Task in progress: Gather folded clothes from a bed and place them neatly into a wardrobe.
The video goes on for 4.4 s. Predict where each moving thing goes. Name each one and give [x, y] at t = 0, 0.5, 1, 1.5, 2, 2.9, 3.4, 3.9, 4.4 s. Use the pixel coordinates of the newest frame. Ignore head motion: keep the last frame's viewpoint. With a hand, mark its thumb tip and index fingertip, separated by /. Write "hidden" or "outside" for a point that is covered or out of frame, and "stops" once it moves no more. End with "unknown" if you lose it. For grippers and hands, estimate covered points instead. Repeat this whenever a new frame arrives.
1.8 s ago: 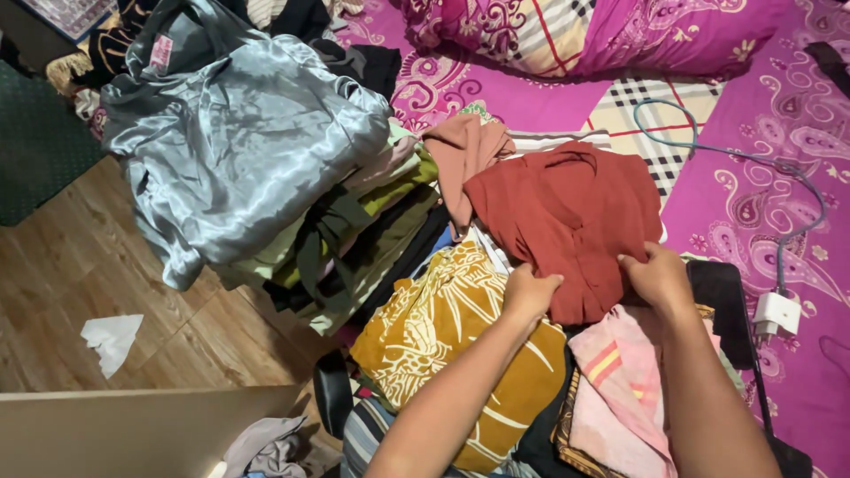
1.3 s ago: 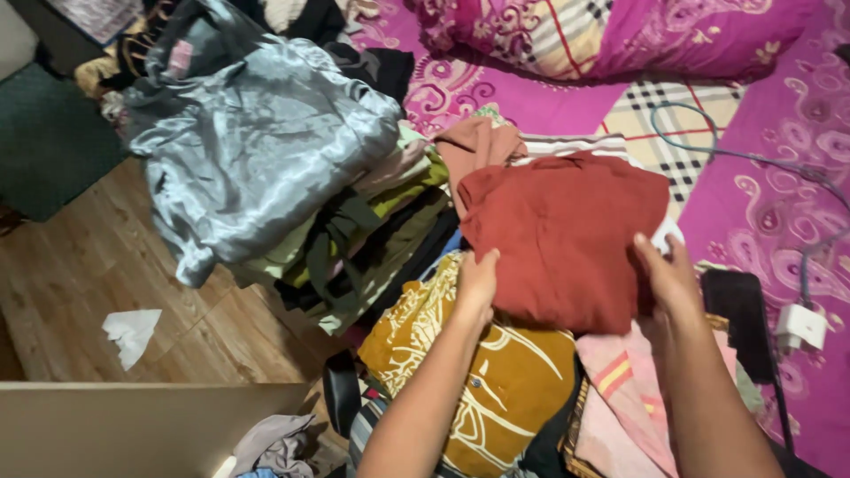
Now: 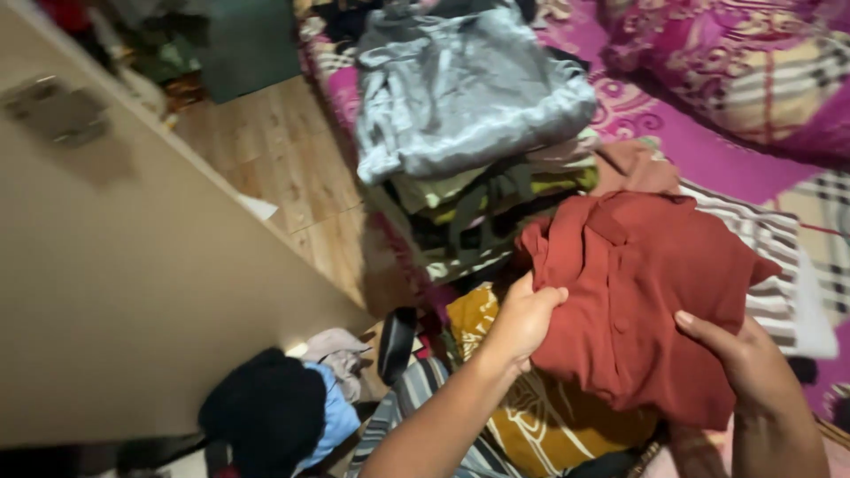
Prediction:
rust-red button shirt: [640, 303] [486, 347] outside outside outside outside outside outside outside
left hand: [562, 290]/[576, 264] [401, 374]/[406, 333] outside outside outside outside outside outside outside
right hand: [686, 319]/[678, 297] [529, 335]/[519, 316] [216, 476]/[215, 436] outside outside outside outside outside outside

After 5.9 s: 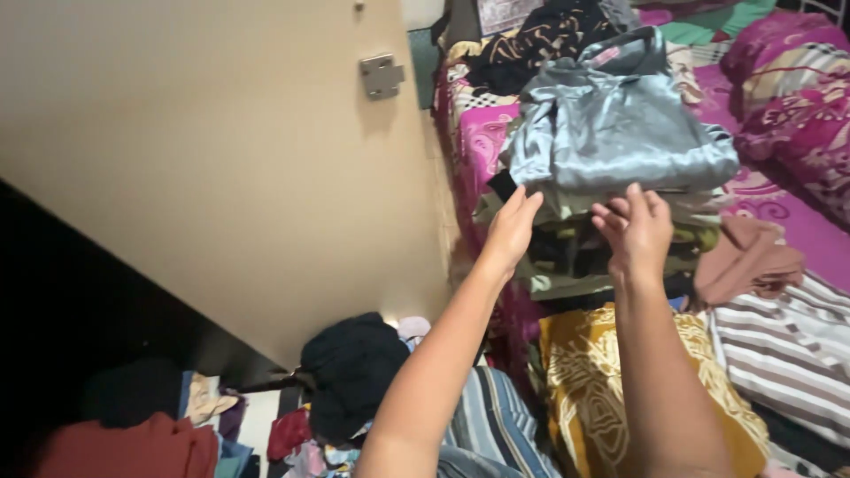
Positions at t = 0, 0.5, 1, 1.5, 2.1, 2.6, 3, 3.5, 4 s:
silver-blue satin shirt: [618, 126] [627, 117] [627, 128] [620, 168] [590, 188] [467, 243] [224, 398] outside outside
left hand: [537, 194]/[522, 186] [585, 156]/[570, 178] [538, 143]/[560, 138] [544, 200]/[550, 203] [520, 223]/[522, 207] [394, 300]/[393, 271] outside outside outside
right hand: [631, 189]/[634, 186] [664, 166]/[673, 171] [703, 173]/[713, 158] [719, 181]/[687, 173] [636, 239]/[638, 213] [542, 293]/[527, 277] [301, 379]/[280, 364] outside outside

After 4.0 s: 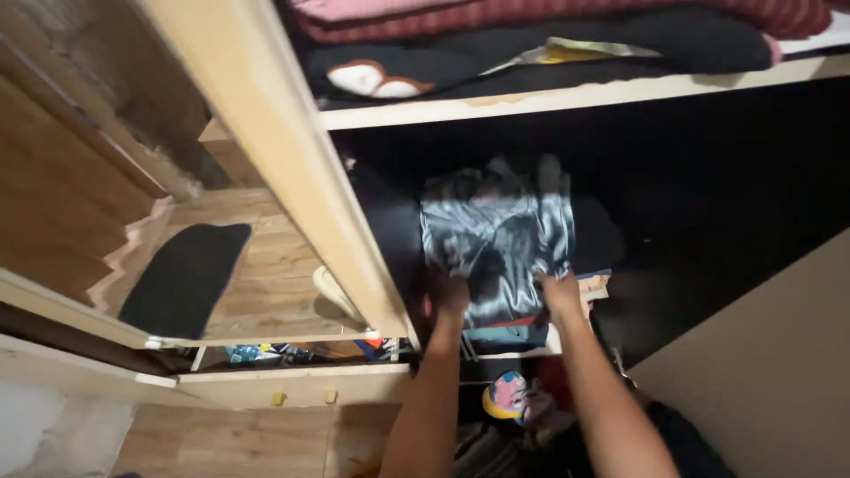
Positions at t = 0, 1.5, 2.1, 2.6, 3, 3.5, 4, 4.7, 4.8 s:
silver-blue satin shirt: [497, 246] [477, 241] [443, 235] [622, 343] stops
left hand: [458, 276]/[453, 270] [461, 231]/[446, 214] [471, 230]/[457, 215] [585, 298]/[599, 287] outside outside unknown
right hand: [534, 272]/[542, 258] [469, 232]/[470, 207] [518, 238]/[519, 219] [682, 353]/[680, 318] outside outside unknown

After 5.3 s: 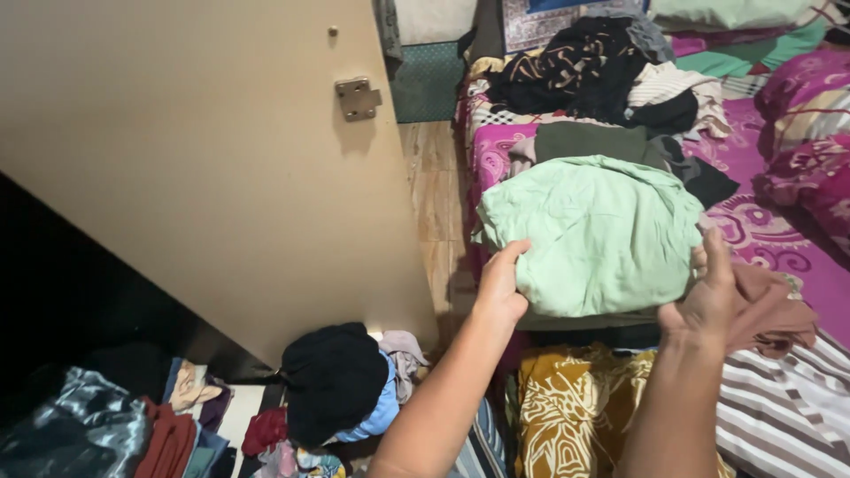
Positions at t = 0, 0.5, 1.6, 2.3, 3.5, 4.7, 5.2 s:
mint-green garment: [594, 236] [561, 247] outside outside outside [135, 387] [135, 387]
left hand: [530, 243]/[539, 237] [495, 265]/[484, 224] outside outside outside [212, 352]/[235, 327] [377, 294]/[392, 275]
right hand: [706, 238]/[686, 215] [621, 267]/[630, 207] [39, 473]/outside outside outside [275, 328]/[277, 301] [433, 282]/[429, 258]

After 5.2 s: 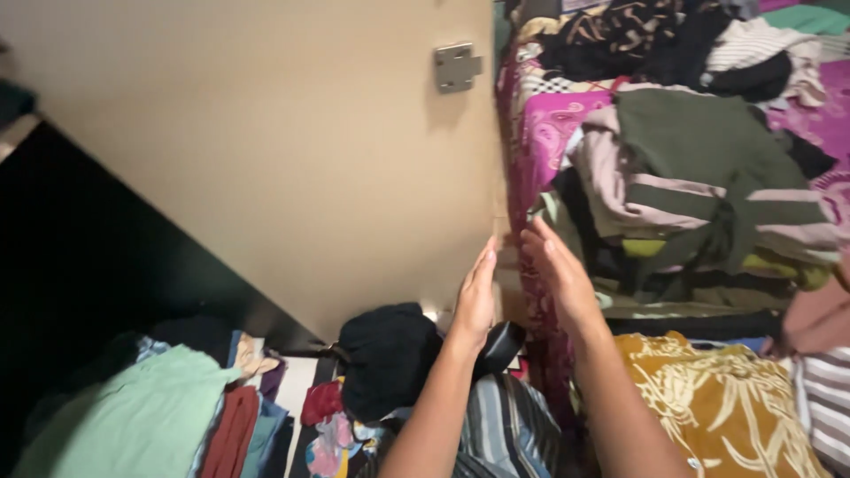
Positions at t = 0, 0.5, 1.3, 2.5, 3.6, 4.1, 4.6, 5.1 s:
dark green and pink garment: [704, 173] [704, 173] [717, 173] [705, 213] [508, 276] [139, 421] outside outside
left hand: [487, 255]/[495, 239] [656, 184]/[651, 179] [686, 207]/[674, 198] [663, 232]/[659, 208] [440, 355]/[417, 265] outside/[3, 468] outside outside
right hand: [549, 242]/[537, 220] [754, 196]/[778, 158] [799, 211]/[796, 185] [828, 217]/[792, 202] [539, 271]/[529, 235] [169, 374]/[152, 350] outside [57, 408]/[66, 383]

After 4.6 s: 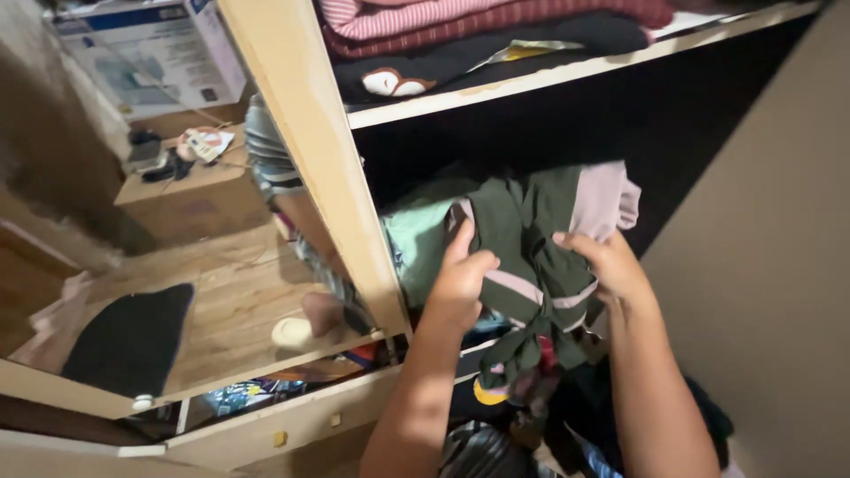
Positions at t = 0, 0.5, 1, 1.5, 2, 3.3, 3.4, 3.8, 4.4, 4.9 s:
dark green and pink garment: [542, 246] [459, 237] [456, 250] [459, 267] [447, 266] [597, 317] stops
left hand: [493, 258]/[480, 216] [438, 249]/[417, 236] [442, 224]/[430, 196] [441, 238]/[422, 221] [447, 241]/[431, 231] outside outside outside outside outside
right hand: [560, 240]/[555, 208] [494, 232]/[505, 224] [473, 223]/[476, 194] [468, 237]/[467, 209] [500, 230]/[499, 213] outside outside outside unknown

